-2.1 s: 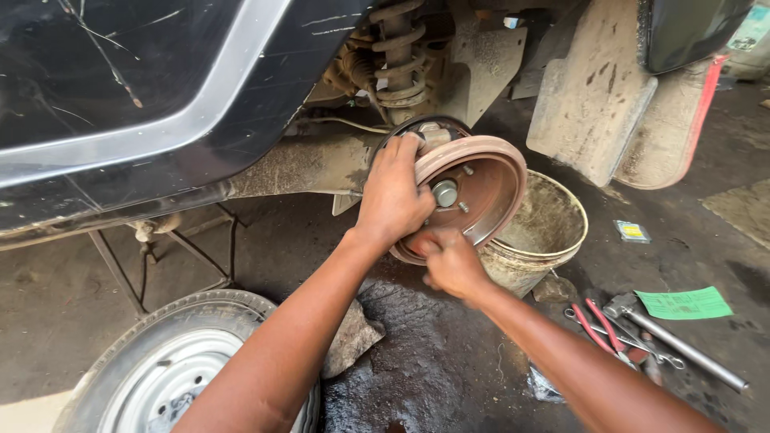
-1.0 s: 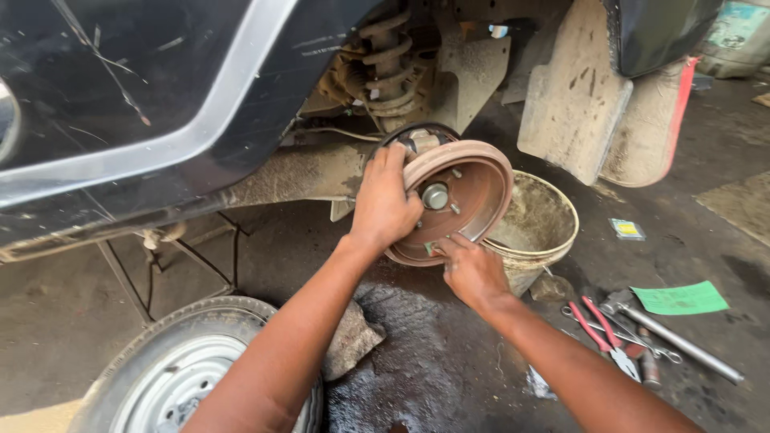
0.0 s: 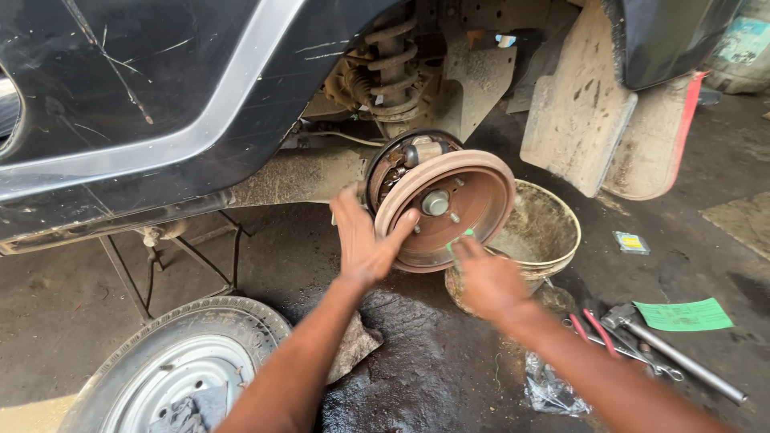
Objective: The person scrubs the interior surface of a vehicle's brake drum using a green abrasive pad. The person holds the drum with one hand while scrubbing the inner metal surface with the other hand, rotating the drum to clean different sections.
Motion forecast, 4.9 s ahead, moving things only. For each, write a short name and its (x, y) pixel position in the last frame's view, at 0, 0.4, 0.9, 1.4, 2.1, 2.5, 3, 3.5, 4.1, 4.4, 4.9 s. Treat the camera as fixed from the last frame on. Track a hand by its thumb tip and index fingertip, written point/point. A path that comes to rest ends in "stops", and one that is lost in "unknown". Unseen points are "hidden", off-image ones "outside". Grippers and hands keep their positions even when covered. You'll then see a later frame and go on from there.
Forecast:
small green abrasive pad: (460, 242) (424, 272) (424, 273) (416, 271) hidden hidden (417, 250) (428, 253) (439, 247) (445, 244) (446, 252)
left hand: (412, 215)/(356, 186) (424, 199)/(392, 143) (411, 203)/(400, 166) (409, 204)/(401, 168) (407, 205)/(396, 166) (408, 207)/(401, 173) (409, 207)/(400, 177) (410, 208)/(400, 176) (410, 208)/(401, 173) stops
right hand: (471, 297)/(452, 254) (416, 298)/(405, 246) (432, 310)/(417, 262) (425, 292)/(413, 261) (447, 278)/(435, 266) (416, 265)/(409, 254) (404, 296)/(427, 254) (429, 314)/(437, 258) (379, 296)/(413, 239) (459, 296)/(425, 247) (483, 288)/(432, 251)

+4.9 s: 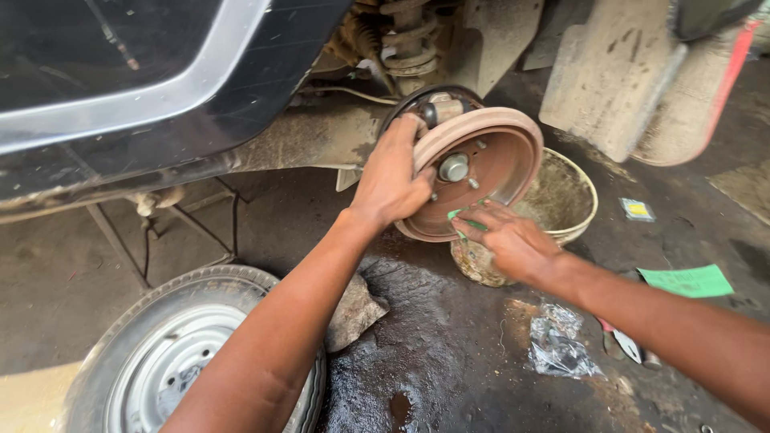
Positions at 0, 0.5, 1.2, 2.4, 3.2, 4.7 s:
small green abrasive pad: (464, 220) (450, 219) hidden hidden (445, 230) hidden
left hand: (430, 169)/(421, 130) (433, 169)/(422, 134) (431, 172)/(423, 136) (431, 175)/(426, 129) (428, 177)/(423, 131) (420, 184)/(410, 150)
right hand: (503, 258)/(449, 219) (480, 264)/(437, 217) (437, 281)/(428, 216) (478, 291)/(453, 230) (472, 271)/(442, 224) (436, 263)/(432, 223)

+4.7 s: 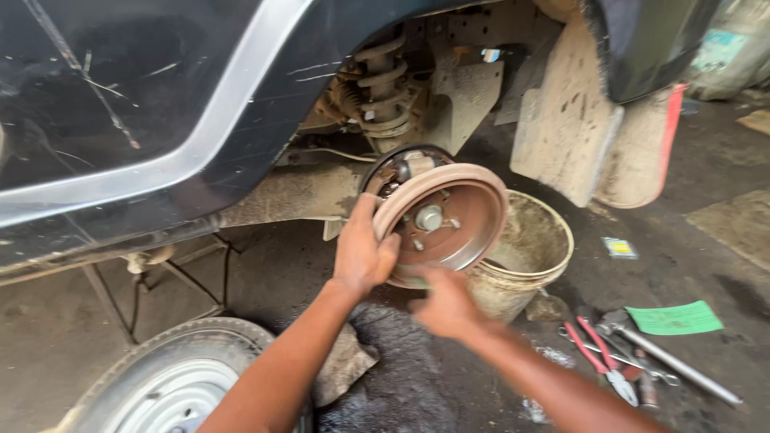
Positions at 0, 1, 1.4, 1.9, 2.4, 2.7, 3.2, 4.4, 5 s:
small green abrasive pad: hidden hidden hidden (457, 255) hidden hidden hidden (425, 274) (462, 254)
right hand: (414, 310)/(409, 270) (401, 337)/(416, 268) (402, 337)/(409, 266) (466, 316)/(435, 258) (400, 331)/(411, 269) (439, 321)/(437, 260) (394, 340)/(410, 274) (384, 327)/(410, 271) (448, 310)/(432, 259)

